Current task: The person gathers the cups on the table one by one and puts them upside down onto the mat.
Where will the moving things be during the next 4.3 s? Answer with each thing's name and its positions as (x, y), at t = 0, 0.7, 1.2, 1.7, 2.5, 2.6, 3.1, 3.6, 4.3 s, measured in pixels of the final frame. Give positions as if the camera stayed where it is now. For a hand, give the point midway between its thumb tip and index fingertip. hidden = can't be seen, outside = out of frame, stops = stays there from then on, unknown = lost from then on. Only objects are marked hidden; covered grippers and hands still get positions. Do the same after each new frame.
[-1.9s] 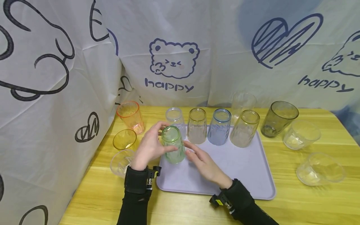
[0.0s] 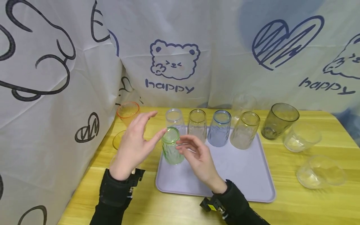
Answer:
pink glass tumbler: (130, 115) (130, 115) (130, 115) (135, 120) (139, 122) (139, 119) (139, 102) (168, 110) (196, 121)
left hand: (161, 121) (132, 100) (138, 103) (143, 107) (146, 112) (145, 110) (144, 98) (157, 107) (182, 122)
right hand: (180, 142) (148, 146) (141, 146) (143, 148) (146, 147) (148, 145) (166, 137) (191, 132) (210, 127)

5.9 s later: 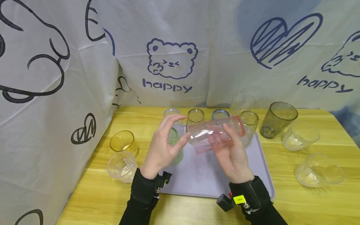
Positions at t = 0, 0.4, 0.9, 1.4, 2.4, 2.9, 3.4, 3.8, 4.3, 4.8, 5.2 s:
pink glass tumbler: (217, 134) (213, 136) (207, 141) (201, 145) (195, 148) stops
left hand: (187, 124) (177, 126) (176, 129) (176, 130) (173, 132) (174, 133) (175, 133) (175, 133) (174, 135) (177, 133) (181, 128)
right hand: (221, 123) (215, 125) (204, 130) (197, 135) (193, 140) (194, 143) (194, 142) (194, 143) (194, 142) (193, 141) (199, 135)

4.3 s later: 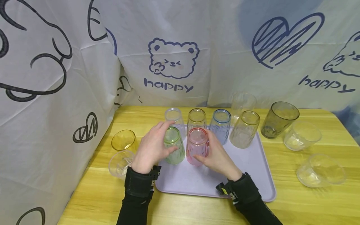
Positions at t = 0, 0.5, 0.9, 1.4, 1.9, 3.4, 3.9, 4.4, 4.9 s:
dark gray glass tumbler: (278, 120) (278, 120) (278, 120) (278, 120) (278, 120) (278, 120) (280, 119) (280, 119) (283, 113)
left hand: (175, 134) (178, 132) (182, 128) (192, 126) (221, 127) (258, 121) (258, 122) (260, 123) (255, 122)
right hand: (195, 142) (194, 141) (200, 135) (215, 126) (255, 120) (276, 105) (272, 106) (273, 109) (277, 104)

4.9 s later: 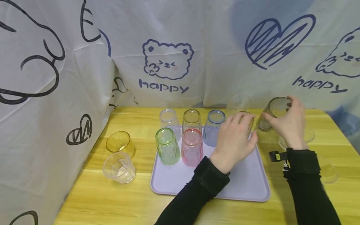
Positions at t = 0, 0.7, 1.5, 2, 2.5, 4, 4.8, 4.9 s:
dark gray glass tumbler: (274, 114) (281, 105) (231, 120) (224, 123) (225, 123) (214, 134) (209, 139) (208, 140)
left hand: (249, 123) (229, 120) (197, 119) (199, 117) (201, 119) (196, 119) stops
right hand: (271, 105) (285, 100) (247, 114) (240, 115) (239, 115) (223, 127) (211, 140) (210, 141)

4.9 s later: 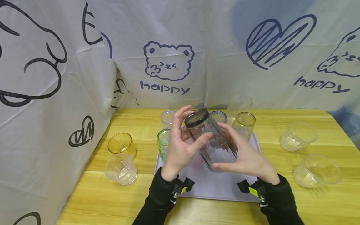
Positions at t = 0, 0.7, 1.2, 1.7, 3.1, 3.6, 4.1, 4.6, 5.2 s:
dark gray glass tumbler: (210, 140) (214, 142) (218, 138) (232, 132) (237, 146) (232, 146) (227, 148) (223, 150) (223, 150)
left hand: (198, 119) (206, 124) (204, 120) (204, 124) (208, 139) (207, 140) (207, 140) (207, 140) (210, 141)
right hand: (211, 142) (206, 139) (211, 136) (220, 131) (227, 140) (226, 142) (222, 145) (219, 148) (224, 149)

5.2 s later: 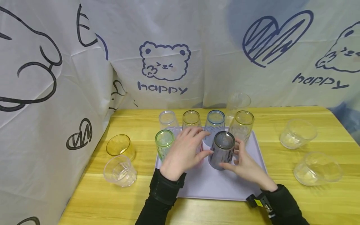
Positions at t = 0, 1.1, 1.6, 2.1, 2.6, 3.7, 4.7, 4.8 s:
left hand: (208, 141) (209, 141) (209, 138) (211, 136) (216, 136) (222, 114) (218, 109) (218, 109)
right hand: (222, 149) (222, 148) (227, 142) (246, 132) (257, 125) (238, 93) (228, 100) (227, 100)

